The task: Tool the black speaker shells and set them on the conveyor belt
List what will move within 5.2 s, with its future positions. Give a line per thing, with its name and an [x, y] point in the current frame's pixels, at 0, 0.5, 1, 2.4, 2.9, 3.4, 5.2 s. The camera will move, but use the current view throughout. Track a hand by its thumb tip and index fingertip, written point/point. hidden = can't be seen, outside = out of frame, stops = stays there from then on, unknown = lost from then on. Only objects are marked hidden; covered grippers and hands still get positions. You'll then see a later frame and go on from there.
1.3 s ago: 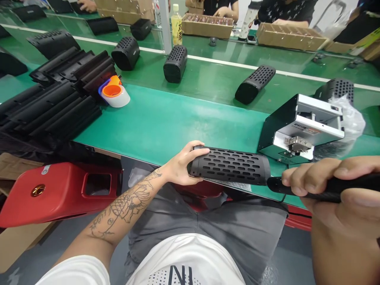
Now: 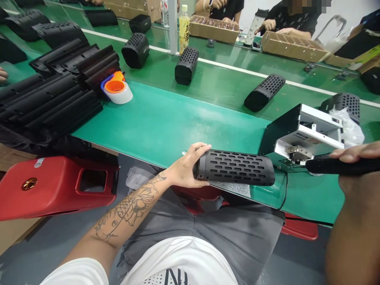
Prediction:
black electric screwdriver: hidden [310, 179] hidden [306, 181] [346, 156] hidden hidden
left hand: [208, 186]/[212, 146] [209, 184]/[213, 148] [209, 185]/[214, 150] [210, 183]/[213, 149] [215, 186]/[214, 153] [216, 184]/[215, 150] [228, 227]/[223, 201]

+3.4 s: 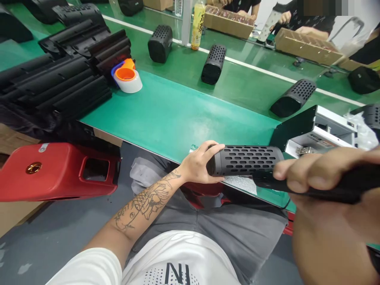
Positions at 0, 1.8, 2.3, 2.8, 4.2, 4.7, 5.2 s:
black electric screwdriver: hidden hidden [377, 168] [365, 186] [369, 156] [376, 155] [344, 173]
black perforated speaker shell: [245, 161] [237, 164] [246, 161] stops
left hand: [224, 180]/[227, 146] [233, 221]/[232, 196] [239, 175]/[260, 148] [241, 173]/[257, 145] [252, 173]/[251, 143] [245, 145]/[231, 149] [247, 145]/[230, 152]

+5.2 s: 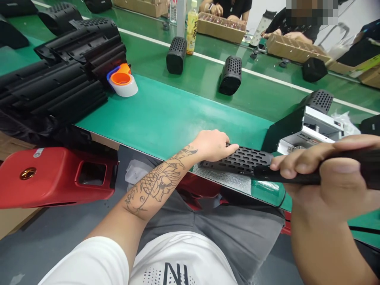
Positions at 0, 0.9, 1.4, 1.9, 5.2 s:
black electric screwdriver: [324, 169] [318, 161] [309, 162] [297, 163] outside
black perforated speaker shell: [237, 161] [236, 160] [238, 162] [232, 160] [306, 96]
black perforated speaker shell: [230, 75] [230, 75] [230, 75] [230, 75] [235, 157]
left hand: [239, 146]/[224, 153] [239, 144]/[222, 154] [238, 145]/[222, 154] [240, 146]/[226, 152] [196, 172]/[207, 140]
right hand: [324, 160]/[332, 149] [301, 150]/[309, 157] unknown

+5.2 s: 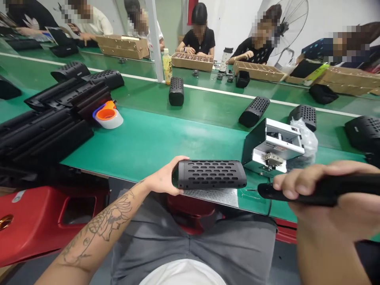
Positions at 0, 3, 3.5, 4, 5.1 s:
black electric screwdriver: [324, 190] [262, 177] [309, 157] [239, 192] [248, 186]
left hand: [183, 192]/[189, 159] [194, 195]/[192, 161] [198, 196]/[194, 161] [199, 197]/[195, 162] [207, 208]/[189, 172]
right hand: [365, 199]/[323, 175] [255, 176]/[257, 167] [319, 136]/[321, 141] [250, 198]/[245, 174] [228, 185]/[231, 177]

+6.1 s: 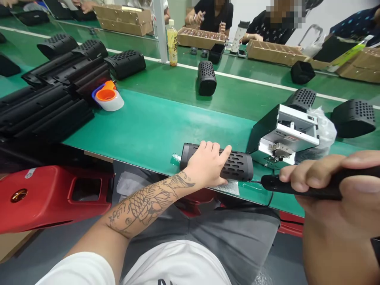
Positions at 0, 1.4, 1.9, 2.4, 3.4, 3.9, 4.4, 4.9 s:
black electric screwdriver: [327, 184] hidden [333, 146] [283, 169] [283, 156] [270, 163] [255, 172] [218, 158]
left hand: [225, 181]/[228, 145] [228, 179]/[227, 145] [226, 156]/[218, 145] [224, 154]/[214, 150] [224, 154]/[214, 154] [220, 155]/[215, 151] [221, 157]/[215, 154] [214, 160]/[214, 161]

